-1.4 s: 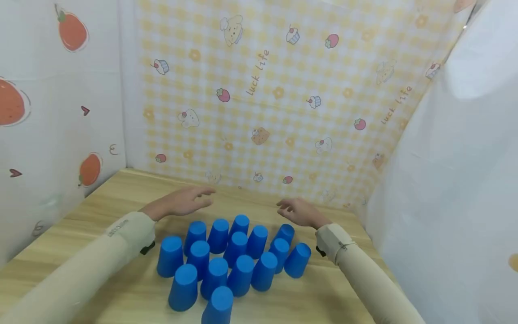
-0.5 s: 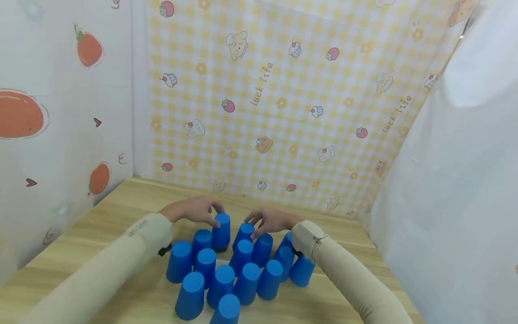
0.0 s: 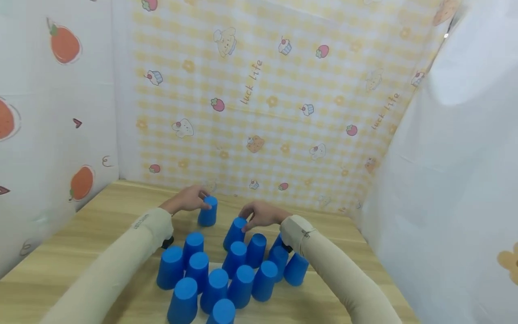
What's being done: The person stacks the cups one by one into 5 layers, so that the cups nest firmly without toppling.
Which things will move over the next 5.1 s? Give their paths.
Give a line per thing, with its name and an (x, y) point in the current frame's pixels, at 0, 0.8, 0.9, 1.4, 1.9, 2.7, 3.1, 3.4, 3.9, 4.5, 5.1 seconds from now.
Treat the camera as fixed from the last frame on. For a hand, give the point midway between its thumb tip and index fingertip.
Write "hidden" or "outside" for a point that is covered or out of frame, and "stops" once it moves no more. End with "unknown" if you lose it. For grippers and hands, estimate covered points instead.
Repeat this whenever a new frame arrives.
blue plastic cup: (208, 212) (219, 206) stops
blue plastic cup: (236, 232) (230, 210) (229, 210) (238, 209) stops
blue plastic cup: (193, 245) (193, 245) (193, 245) (193, 245) (194, 244) (198, 235) (198, 224) (189, 206) (198, 203) (205, 205) (205, 205)
blue plastic cup: (256, 249) (256, 249) (256, 249) (256, 249) (256, 249) (252, 232) (252, 213) stops
left hand: (207, 202) (197, 206) (196, 213) (201, 237) (196, 241) (199, 224) (197, 212) (188, 196) (195, 194) (202, 195) (199, 199)
right hand: (237, 226) (230, 204) (229, 204) (232, 200) (254, 235) (253, 224) (253, 205) stops

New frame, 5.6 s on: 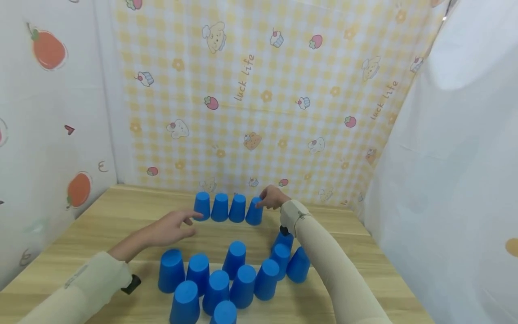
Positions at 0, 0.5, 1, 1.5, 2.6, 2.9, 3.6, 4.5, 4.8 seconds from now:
blue plastic cup: (172, 271) (172, 271) (171, 267) (182, 253) (207, 237) (205, 235) (202, 207) (208, 186) (211, 184)
blue plastic cup: (284, 240) (284, 240) (284, 240) (284, 239) (275, 215) stops
left hand: (197, 225) (183, 252) (176, 263) (184, 246) (207, 231) (204, 233) (198, 201) (203, 181) (205, 179)
right hand: (254, 204) (257, 202) (275, 223) (284, 237) (277, 206) (274, 207) (275, 206) (260, 237) (256, 261)

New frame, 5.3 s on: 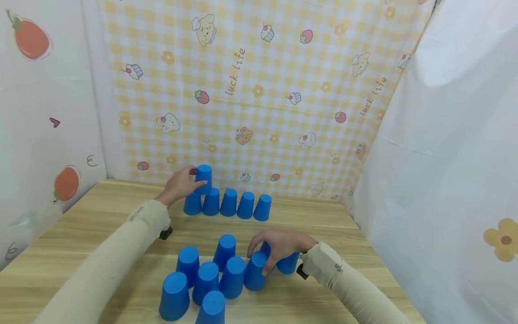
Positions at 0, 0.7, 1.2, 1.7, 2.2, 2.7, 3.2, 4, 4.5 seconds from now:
blue plastic cup: (188, 264) (188, 264) (188, 264) (203, 234) (218, 193) (226, 179) stops
blue plastic cup: (256, 271) (254, 266) (253, 249) (253, 221) (255, 194) (247, 185) (245, 185) (241, 184) (240, 184)
left hand: (197, 175) (192, 221) (187, 259) (201, 227) (216, 186) (224, 170) (225, 173) (221, 174) (215, 175)
right hand: (251, 267) (252, 258) (253, 236) (255, 212) (255, 185) (247, 176) (245, 175) (241, 177) (252, 188)

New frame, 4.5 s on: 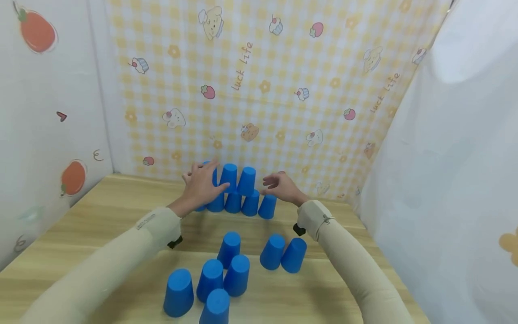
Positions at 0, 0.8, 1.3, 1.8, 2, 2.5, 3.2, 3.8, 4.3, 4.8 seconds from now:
blue plastic cup: (229, 248) (229, 248) (229, 248) (228, 245) (228, 246) (228, 245) (228, 246) (224, 236) (222, 212) (224, 161)
blue plastic cup: (272, 252) (272, 252) (269, 253) (270, 221) (269, 204) (266, 186) stops
left hand: (221, 172) (233, 229) (232, 240) (230, 241) (229, 242) (229, 242) (228, 246) (222, 231) (220, 206) (221, 154)
right hand: (258, 186) (268, 236) (270, 245) (271, 212) (272, 194) (268, 177) (264, 177) (275, 193) (291, 224) (297, 249)

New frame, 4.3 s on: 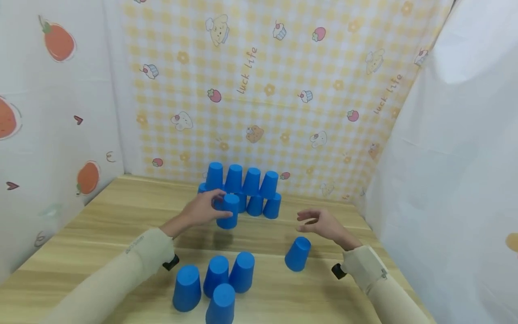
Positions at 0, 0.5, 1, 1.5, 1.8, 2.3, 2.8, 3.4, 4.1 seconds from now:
blue plastic cup: (228, 211) (230, 162) (228, 152) (228, 153) stops
blue plastic cup: (297, 254) (297, 253) (296, 251) (288, 226) (278, 204) (260, 166) (252, 158) (244, 160) (243, 158)
left hand: (226, 205) (227, 155) (225, 144) (224, 145) (223, 146) (218, 151) (214, 169) (230, 239) (216, 269)
right hand: (294, 223) (301, 247) (297, 247) (290, 222) (281, 198) (263, 159) (252, 150) (245, 153) (254, 167)

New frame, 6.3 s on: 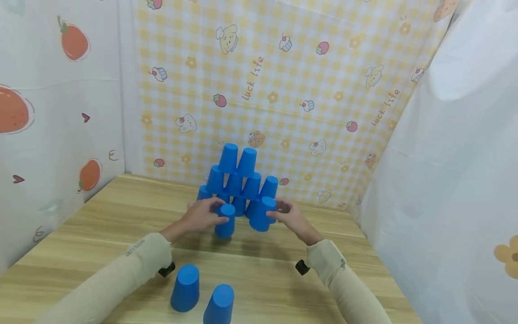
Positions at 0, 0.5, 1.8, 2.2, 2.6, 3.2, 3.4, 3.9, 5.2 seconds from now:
blue plastic cup: (225, 221) (227, 221) (235, 161) (241, 139) (241, 135) stops
blue plastic cup: (262, 214) (267, 183) (267, 167) stops
blue plastic cup: (219, 305) (219, 305) (219, 305) (219, 305) (219, 305) (219, 305) (219, 305) (219, 305) (230, 287)
left hand: (223, 213) (227, 212) (233, 149) (238, 128) (238, 123) (240, 123) (240, 125) (237, 132) (212, 212)
right hand: (265, 207) (269, 174) (273, 172) (247, 214) (232, 253) (225, 275) (226, 277) (221, 283) (233, 276)

